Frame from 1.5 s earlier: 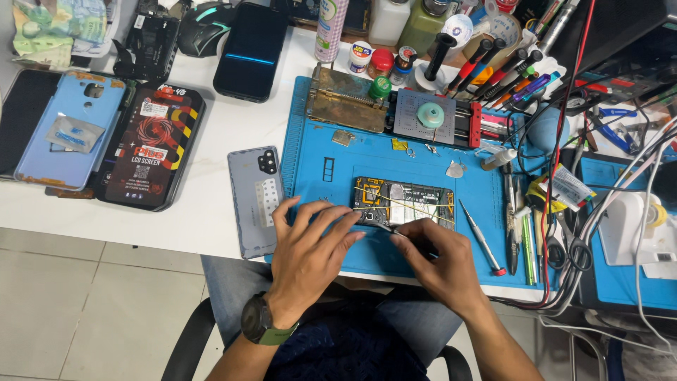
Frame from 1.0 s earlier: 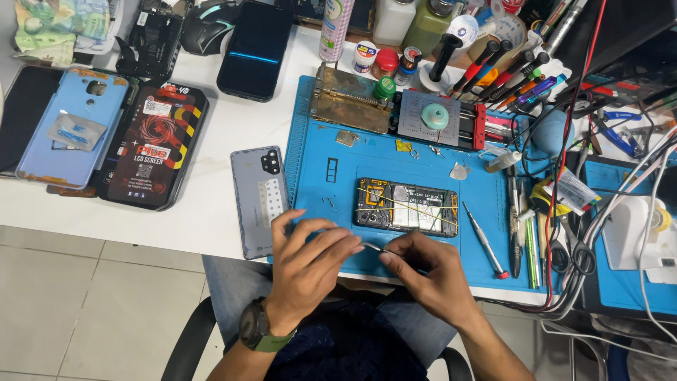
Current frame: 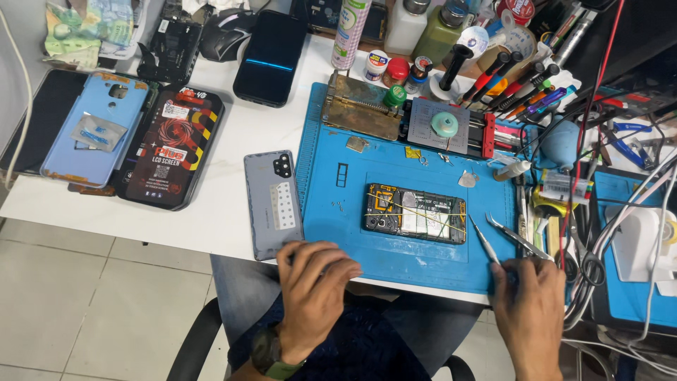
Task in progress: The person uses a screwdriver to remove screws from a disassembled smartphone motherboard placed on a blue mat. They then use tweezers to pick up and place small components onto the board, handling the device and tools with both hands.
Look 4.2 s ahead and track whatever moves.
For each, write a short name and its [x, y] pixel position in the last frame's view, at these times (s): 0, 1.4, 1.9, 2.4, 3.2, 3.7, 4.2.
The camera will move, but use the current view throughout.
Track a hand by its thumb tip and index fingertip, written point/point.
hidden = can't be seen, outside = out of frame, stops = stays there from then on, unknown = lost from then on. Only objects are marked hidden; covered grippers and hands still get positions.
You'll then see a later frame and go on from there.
silver precision screwdriver with red cap: [487, 244] [429, 219] [457, 242] [464, 246] [525, 257] [529, 257] [525, 244]
left hand: [359, 267]/[356, 267] [373, 244]/[365, 227] [400, 249]/[398, 244] [411, 249]/[411, 248] [461, 254]/[458, 254] [466, 256]/[464, 254] [455, 247]/[450, 250]
right hand: [493, 272]/[508, 267] [444, 208]/[453, 187] [466, 235]/[477, 214] [476, 238]/[487, 219] [542, 253]/[556, 235] [545, 251]/[559, 235] [534, 238]/[547, 224]

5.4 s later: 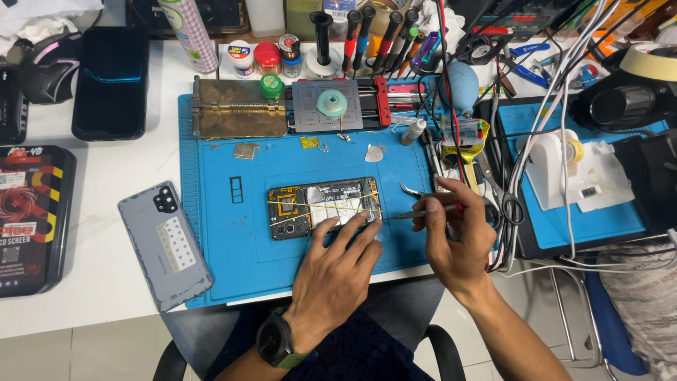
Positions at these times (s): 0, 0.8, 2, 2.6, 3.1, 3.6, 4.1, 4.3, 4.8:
silver precision screwdriver with red cap: [422, 213] [418, 215] hidden [395, 214] [398, 216] [389, 216] [397, 223] [400, 220] [392, 190]
left hand: [368, 251]/[375, 249] [373, 246]/[371, 243] [364, 245]/[362, 240] [352, 236]/[355, 231] [348, 234]/[353, 226] [342, 235]/[350, 226] [343, 235]/[352, 229] [358, 235]/[356, 223] [339, 235]/[331, 162]
right hand: [432, 203]/[442, 183] [419, 205]/[431, 186] [384, 212]/[383, 180] [397, 214]/[369, 176] [392, 218]/[388, 175] [384, 220]/[380, 176] [392, 229]/[383, 188] [396, 224]/[388, 184] [389, 192]/[374, 159]

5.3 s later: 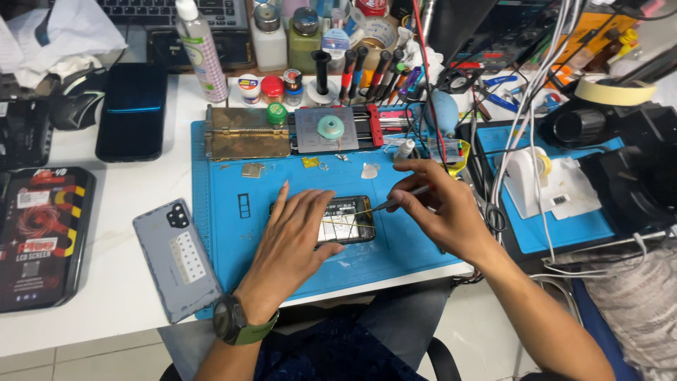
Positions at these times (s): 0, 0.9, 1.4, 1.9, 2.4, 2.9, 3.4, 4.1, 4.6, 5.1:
silver precision screwdriver with red cap: [404, 197] [465, 239] [470, 246] [426, 231] [398, 218] [382, 208] stops
left hand: [341, 251]/[335, 195] [412, 240]/[408, 238] [420, 248]/[414, 249] [387, 241]/[382, 238] [348, 245]/[342, 229] [342, 254]/[337, 238] [343, 254]/[340, 240] [342, 253]/[338, 241] [367, 249]/[358, 226] [361, 247]/[355, 229]
right hand: [394, 196]/[392, 167] [459, 236]/[463, 204] [464, 244]/[467, 210] [420, 232]/[420, 197] [394, 217]/[388, 191] [373, 215]/[363, 194] [380, 213]/[370, 192] [374, 214]/[365, 194] [379, 213]/[370, 192] [379, 213]/[370, 190]

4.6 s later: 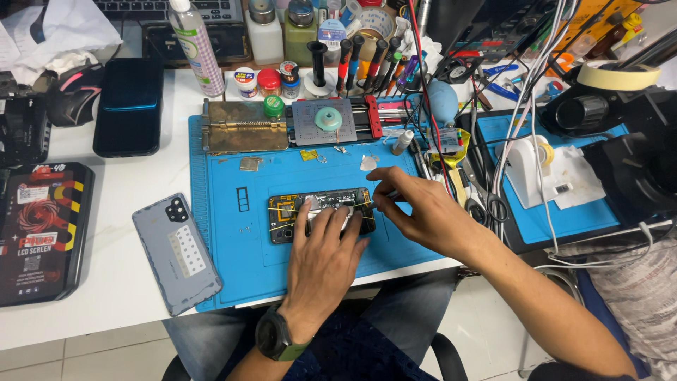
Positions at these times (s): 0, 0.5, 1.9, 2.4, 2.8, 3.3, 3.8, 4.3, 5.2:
silver precision screwdriver with red cap: [385, 199] [384, 198] [375, 196] [352, 171] [256, 197] [296, 191] [408, 191] stops
left hand: [368, 239]/[358, 216] [361, 237]/[355, 219] [370, 267]/[353, 233] [368, 268]/[351, 234] [367, 265]/[353, 235] [366, 265]/[352, 236] [369, 266]/[356, 233] stops
right hand: [378, 202]/[369, 181] [378, 202]/[369, 178] [375, 199]/[350, 158] [347, 178]/[335, 145] [255, 189]/[243, 154] [294, 187]/[289, 151] [413, 183]/[423, 157] [400, 190]/[408, 163] [399, 190]/[406, 165]

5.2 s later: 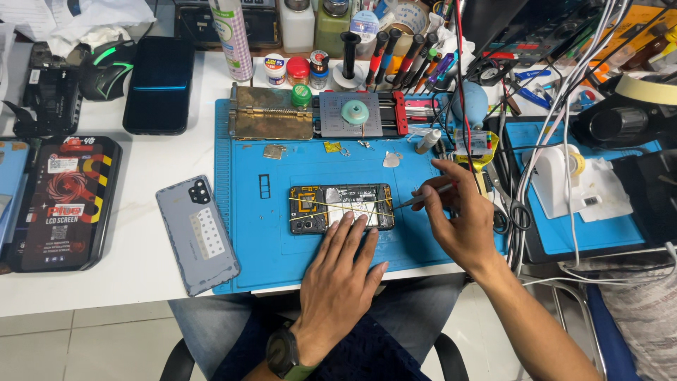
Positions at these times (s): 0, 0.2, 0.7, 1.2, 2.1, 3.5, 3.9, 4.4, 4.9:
silver precision screwdriver with red cap: [432, 194] [430, 195] [434, 194] [430, 194] [412, 195] [408, 194] [309, 184] [290, 195] [399, 172]
left hand: [388, 263]/[376, 230] [397, 255]/[384, 211] [397, 246]/[387, 210] [389, 246]/[382, 215] [386, 247]/[379, 214] [373, 286]/[374, 223] [368, 286]/[370, 230] [368, 282]/[373, 237] [375, 289]/[374, 227]
right hand: [424, 190]/[434, 165] [424, 191]/[434, 165] [430, 190]/[442, 165] [423, 191]/[432, 166] [409, 202]/[400, 171] [407, 200]/[380, 159] [307, 183]/[302, 136] [291, 191]/[278, 153] [393, 167]/[395, 128]

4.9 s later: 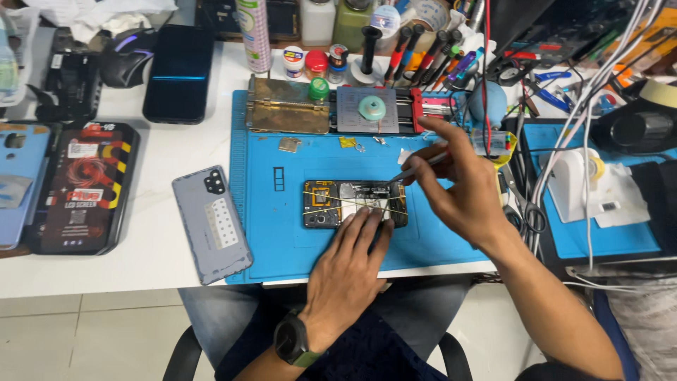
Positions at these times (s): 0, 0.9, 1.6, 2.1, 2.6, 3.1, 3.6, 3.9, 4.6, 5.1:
silver precision screwdriver with red cap: [420, 167] [440, 178] [441, 175] [436, 178] [427, 184] [426, 184] [420, 188] [389, 165] [302, 185] [431, 164]
left hand: [388, 285]/[390, 222] [430, 266]/[397, 195] [431, 259]/[408, 201] [428, 259]/[405, 202] [422, 270]/[400, 212] [422, 271]/[400, 212] [421, 269]/[399, 213] [416, 272]/[393, 216] [412, 272]/[388, 224] [415, 269]/[394, 217]
right hand: [414, 162]/[419, 122] [433, 175]/[435, 146] [437, 169]/[441, 143] [431, 174]/[433, 146] [430, 187]/[407, 144] [424, 188]/[405, 142] [428, 188]/[400, 153] [386, 166]/[383, 120] [302, 181]/[292, 145] [434, 156]/[436, 118]

